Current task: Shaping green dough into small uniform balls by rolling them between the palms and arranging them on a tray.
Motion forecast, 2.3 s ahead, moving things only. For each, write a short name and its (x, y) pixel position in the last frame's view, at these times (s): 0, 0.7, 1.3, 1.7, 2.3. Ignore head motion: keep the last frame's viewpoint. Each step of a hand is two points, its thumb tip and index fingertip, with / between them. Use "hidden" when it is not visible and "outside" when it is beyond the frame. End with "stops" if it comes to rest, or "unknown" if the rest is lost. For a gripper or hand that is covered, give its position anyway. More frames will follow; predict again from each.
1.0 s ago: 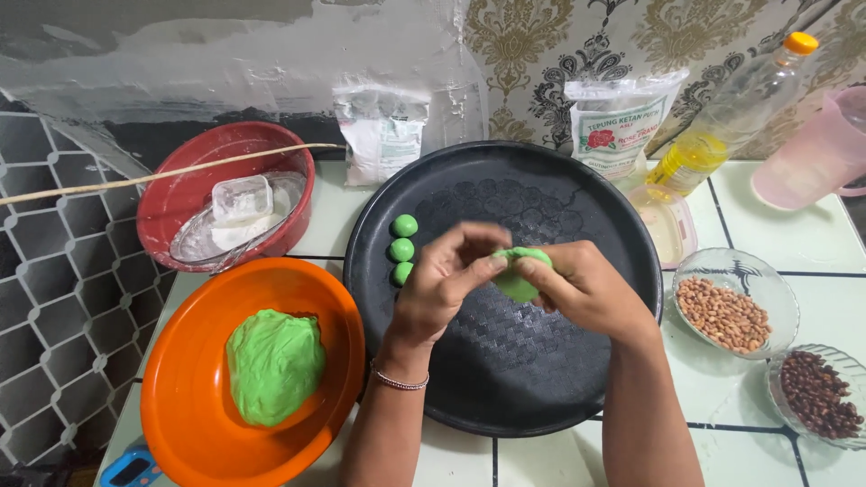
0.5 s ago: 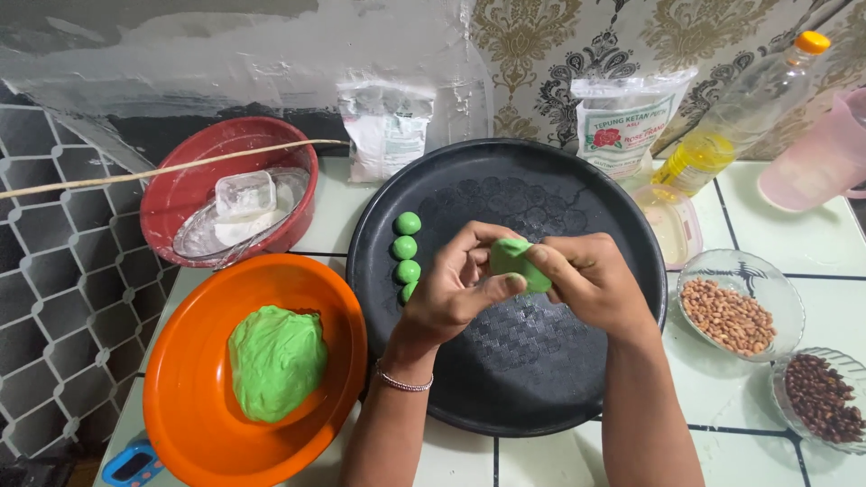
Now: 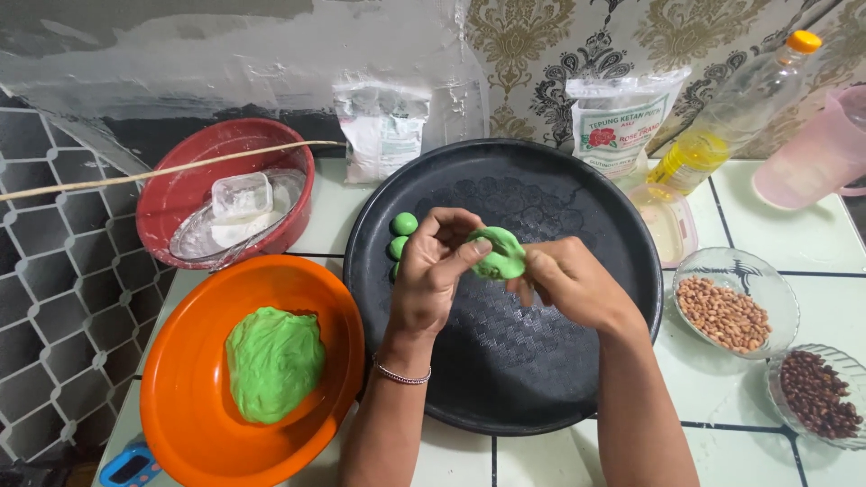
small piece of green dough: (497, 253) (513, 247) (512, 239) (500, 251) (502, 254)
left hand: (487, 243)/(476, 217) (499, 249)/(489, 204) (502, 254)/(502, 255) (487, 245)/(484, 235) (487, 238)/(492, 243)
right hand: (518, 252)/(514, 296) (527, 229)/(525, 275) (541, 221)/(518, 223) (514, 243)/(494, 220) (520, 231)/(500, 234)

